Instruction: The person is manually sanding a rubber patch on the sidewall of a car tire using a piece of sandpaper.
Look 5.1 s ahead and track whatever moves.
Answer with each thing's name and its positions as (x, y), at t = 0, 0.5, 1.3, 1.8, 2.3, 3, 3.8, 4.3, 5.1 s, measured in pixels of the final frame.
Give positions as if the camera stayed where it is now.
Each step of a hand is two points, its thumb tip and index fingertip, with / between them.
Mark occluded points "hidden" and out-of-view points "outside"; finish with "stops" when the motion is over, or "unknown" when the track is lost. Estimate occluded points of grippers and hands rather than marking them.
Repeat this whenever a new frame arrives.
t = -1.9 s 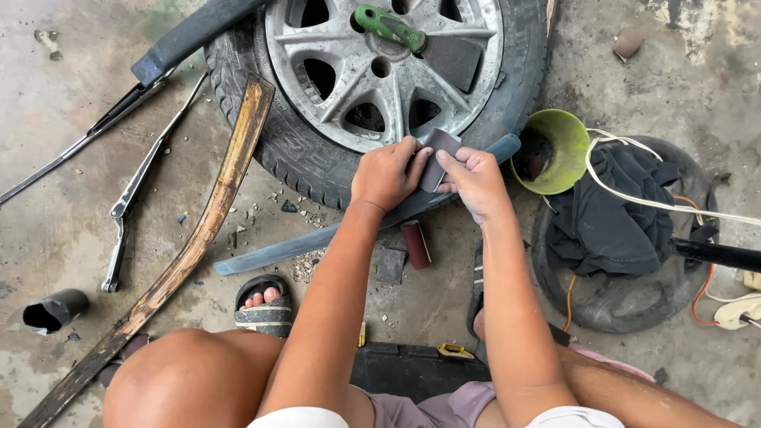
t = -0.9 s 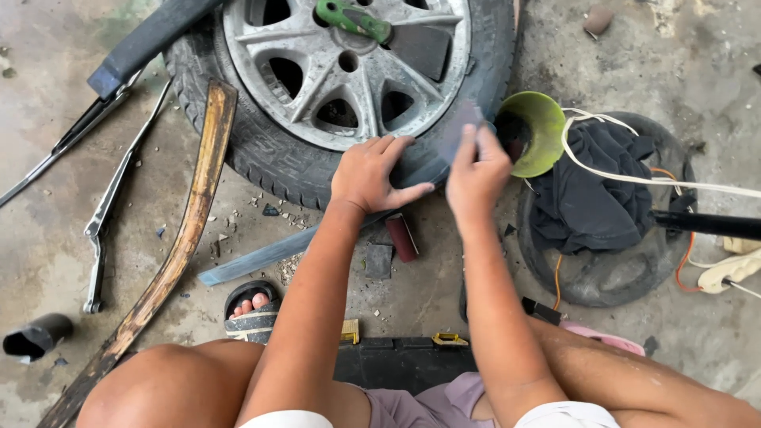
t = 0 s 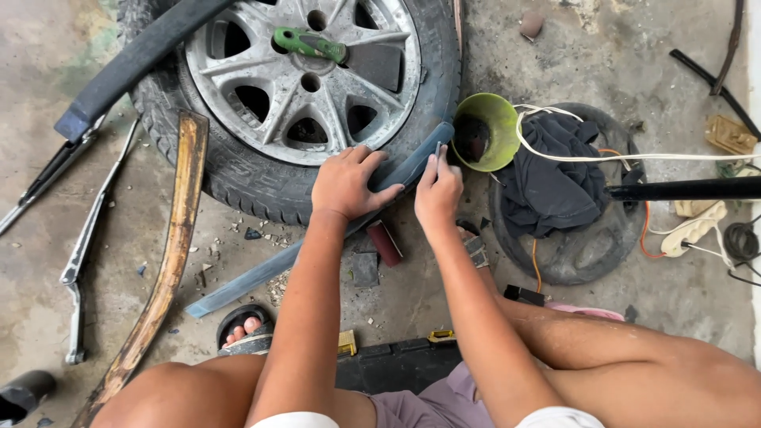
folded grey sandpaper piece: (439, 152) (451, 126) (450, 123) (448, 133) (465, 125) (461, 148) (444, 148) (465, 146) (451, 131)
right hand: (433, 156)/(443, 145) (446, 129)/(456, 116) (447, 124)/(453, 115) (444, 138)/(448, 129) (464, 129)/(458, 126) (461, 142)/(463, 144) (441, 154)/(449, 137) (468, 149)/(469, 144) (448, 138)/(456, 123)

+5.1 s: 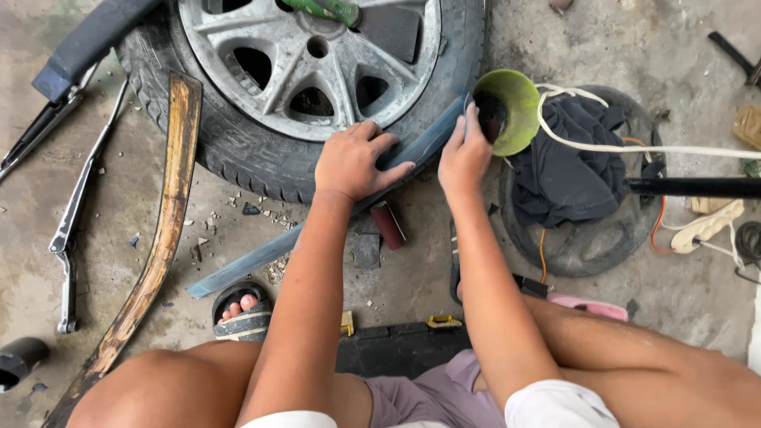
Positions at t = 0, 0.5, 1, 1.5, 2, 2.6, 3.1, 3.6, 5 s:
folded grey sandpaper piece: (467, 109) (464, 114) (458, 118) (462, 122) (468, 113) (463, 121) (454, 137) (473, 106) (460, 123)
right hand: (463, 118)/(473, 101) (459, 121)/(467, 107) (457, 131)/(463, 116) (451, 142)/(462, 119) (462, 129)/(472, 108) (459, 137)/(469, 118) (443, 159)/(455, 127) (465, 130)/(476, 100) (450, 148)/(461, 117)

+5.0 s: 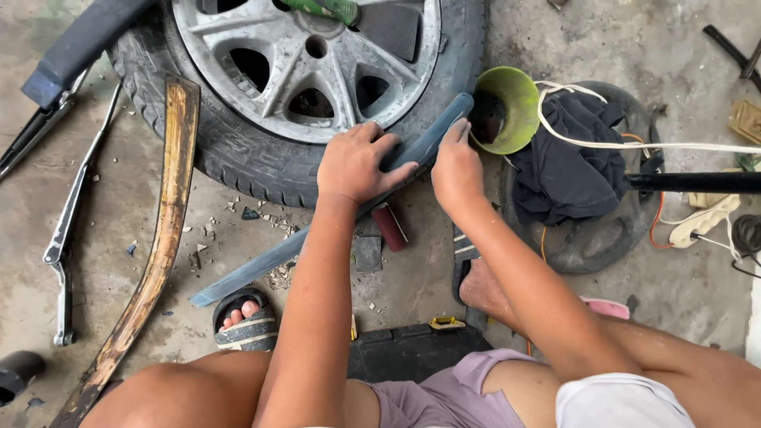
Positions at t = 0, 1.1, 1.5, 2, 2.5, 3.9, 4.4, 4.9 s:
folded grey sandpaper piece: (463, 126) (477, 106) (475, 111) (478, 105) (619, 70) (473, 113) (472, 124) (476, 113)
right hand: (452, 151)/(463, 120) (470, 135)/(478, 104) (467, 133)/(475, 107) (472, 133)/(481, 105) (625, 79)/(629, 95) (468, 130)/(471, 123) (467, 128)/(468, 123) (482, 131)/(477, 115)

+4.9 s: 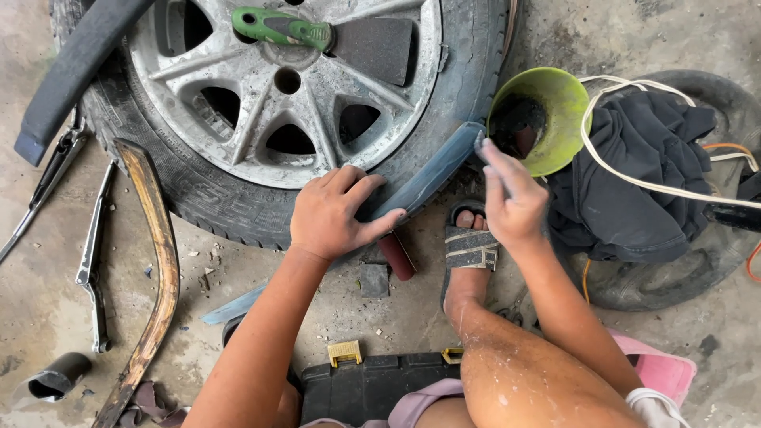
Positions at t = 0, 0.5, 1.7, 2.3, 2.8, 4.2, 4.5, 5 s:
folded grey sandpaper piece: (483, 145) (491, 157) (478, 160) (460, 171) (457, 173) (475, 151) (459, 170) (461, 167)
right hand: (490, 166)/(483, 149) (494, 152)/(487, 146) (471, 165)/(470, 155) (458, 184)/(450, 178) (454, 189)/(448, 184) (469, 166)/(463, 167) (455, 186)/(449, 181) (458, 183)/(452, 177)

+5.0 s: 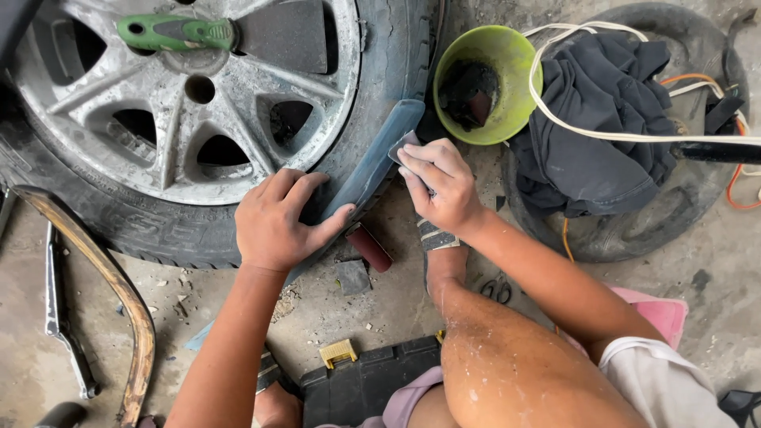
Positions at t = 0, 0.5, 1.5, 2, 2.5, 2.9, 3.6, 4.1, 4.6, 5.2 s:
folded grey sandpaper piece: (404, 149) (401, 150) (423, 148) (430, 124) (426, 149) (419, 157) (436, 122) (429, 143) (423, 154) (417, 162)
right hand: (404, 166)/(397, 161) (399, 169)/(394, 163) (411, 141)/(409, 145) (420, 121)/(420, 122) (412, 139)/(411, 141) (405, 148)/(406, 151) (429, 115)/(429, 122) (416, 133)/(418, 139) (408, 145)/(410, 154) (405, 149)/(406, 159)

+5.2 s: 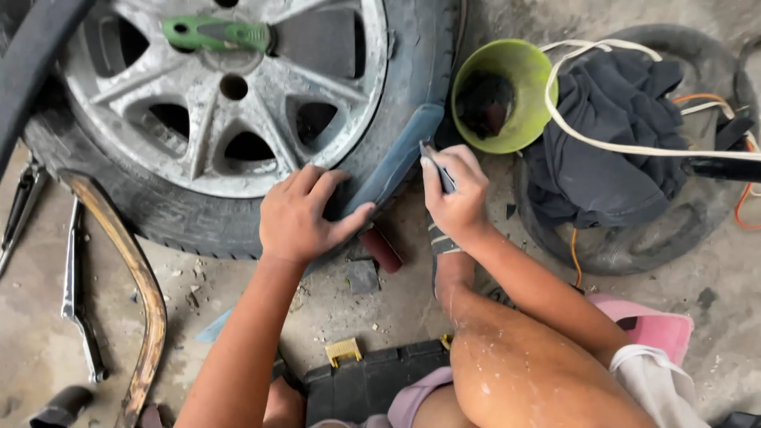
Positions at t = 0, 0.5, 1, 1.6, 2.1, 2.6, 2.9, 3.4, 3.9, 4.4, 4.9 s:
folded grey sandpaper piece: (436, 166) (426, 166) (436, 171) (459, 157) (460, 135) (454, 129) (439, 144) (435, 150) (438, 143) (430, 152) (440, 135)
right hand: (426, 153)/(426, 163) (419, 172)/(419, 159) (434, 165)/(440, 148) (459, 149)/(455, 141) (461, 130)/(460, 117) (456, 120)/(468, 122) (445, 137)/(447, 133) (439, 142)/(442, 139) (442, 136)/(444, 134) (433, 139)/(438, 147) (443, 125)/(447, 135)

